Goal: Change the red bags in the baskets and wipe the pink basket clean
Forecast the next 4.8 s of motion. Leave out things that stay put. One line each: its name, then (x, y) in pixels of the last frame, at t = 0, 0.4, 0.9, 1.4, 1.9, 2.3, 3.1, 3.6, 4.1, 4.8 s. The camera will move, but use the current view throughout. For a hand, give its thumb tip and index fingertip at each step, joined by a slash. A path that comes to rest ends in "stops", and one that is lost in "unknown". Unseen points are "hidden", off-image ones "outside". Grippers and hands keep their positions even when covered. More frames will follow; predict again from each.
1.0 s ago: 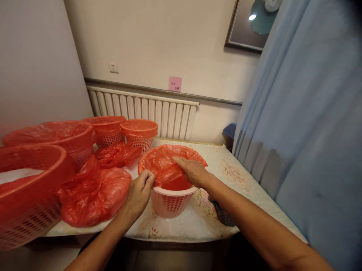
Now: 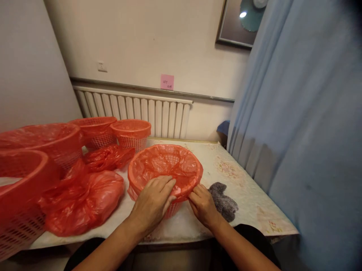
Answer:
small pink plastic basket: (166, 183) (168, 180) (165, 179) (167, 180) (173, 181) (172, 181) (172, 184) (172, 185) (172, 185) (174, 189)
thin red plastic liner bag: (166, 170) (167, 172) (166, 172) (167, 173) (174, 176) (173, 177) (172, 179) (172, 181) (173, 181) (174, 187)
left hand: (172, 194)/(177, 183) (169, 197)/(167, 199) (169, 199)/(165, 202) (175, 203)/(172, 198) (144, 160)/(144, 154) (143, 160)/(143, 151) (142, 163)/(140, 153) (143, 164)/(141, 153) (143, 163)/(141, 153) (142, 168)/(142, 155)
right hand: (189, 196)/(185, 199) (202, 182)/(200, 183) (195, 171)/(191, 171) (204, 180)/(201, 171) (189, 203)/(185, 195) (192, 205)/(188, 198) (190, 209)/(187, 201) (191, 212)/(188, 204) (191, 212)/(188, 204) (195, 222)/(192, 216)

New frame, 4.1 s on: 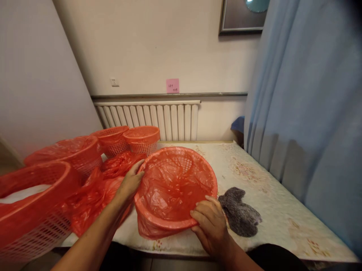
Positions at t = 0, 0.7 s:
thin red plastic liner bag: (176, 188) (177, 196)
right hand: (195, 225)/(191, 216) (199, 239)/(195, 231)

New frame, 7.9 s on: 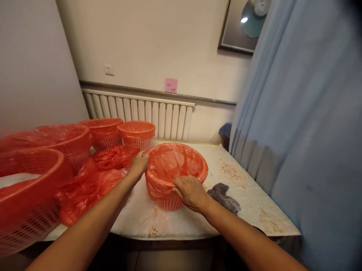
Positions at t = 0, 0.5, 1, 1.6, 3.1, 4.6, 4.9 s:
small pink plastic basket: (175, 178) (175, 178) (176, 178) (175, 176) (180, 176) (184, 175) (184, 175)
thin red plastic liner bag: (175, 167) (175, 164) (176, 165) (174, 164) (180, 163) (184, 163) (185, 162)
left hand: (151, 155)/(150, 150) (175, 186)/(168, 189) (174, 187)/(167, 189) (176, 185)/(176, 185) (171, 178)/(171, 177) (180, 180)/(179, 182) (178, 177)/(180, 177)
right hand: (173, 190)/(176, 188) (172, 188)/(175, 187) (191, 187)/(192, 184) (173, 188)/(176, 187) (189, 184)/(195, 182) (197, 183)/(202, 182) (192, 181)/(199, 181)

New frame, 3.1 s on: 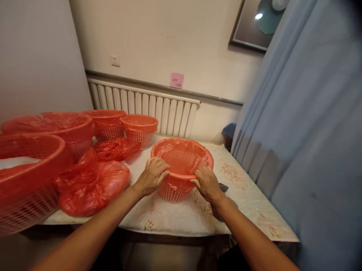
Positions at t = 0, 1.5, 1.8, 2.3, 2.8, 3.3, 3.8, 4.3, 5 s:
small pink plastic basket: (180, 172) (184, 171) (185, 171) (185, 171) (187, 171) stops
thin red plastic liner bag: (182, 159) (185, 159) (186, 158) (186, 159) (189, 157) (189, 159) stops
left hand: (171, 173)/(172, 172) (180, 175)/(178, 178) (178, 173)/(180, 172) (178, 177)/(176, 180) (185, 180)/(186, 178) (181, 175)/(179, 176) (182, 178)/(179, 179) (187, 181)/(189, 177) (172, 174)/(171, 162)
right hand: (189, 180)/(196, 180) (198, 180)/(202, 180) (193, 178)/(199, 179) (198, 182)/(200, 180) (187, 179)/(192, 181) (204, 179)/(206, 179) (197, 182)/(200, 181) (190, 182)/(195, 182) (207, 177)/(206, 174)

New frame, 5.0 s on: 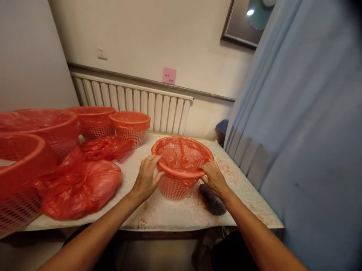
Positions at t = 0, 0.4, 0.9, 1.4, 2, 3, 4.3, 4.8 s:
small pink plastic basket: (180, 169) (183, 168) (183, 168) (182, 168) (182, 168) (180, 170) (223, 137) (221, 139)
thin red plastic liner bag: (182, 157) (183, 156) (182, 156) (182, 156) (183, 156) (182, 158) (226, 129) (223, 131)
left hand: (163, 172)/(162, 159) (166, 180)/(167, 182) (168, 179)/(165, 179) (159, 178)/(159, 177) (183, 177)/(180, 176) (156, 169)/(155, 162) unknown
right hand: (199, 173)/(197, 170) (199, 173)/(197, 170) (199, 173)/(197, 171) (199, 173)/(197, 171) (189, 181)/(189, 173) (198, 178)/(195, 179) (227, 136)/(227, 136) (225, 137)/(224, 136)

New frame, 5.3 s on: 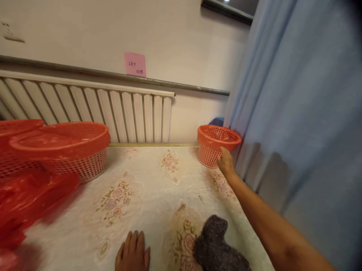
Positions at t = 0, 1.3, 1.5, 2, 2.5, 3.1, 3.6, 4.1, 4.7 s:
left hand: (144, 249)/(143, 234) outside unknown
right hand: (218, 155)/(218, 147) outside outside outside outside outside outside outside outside

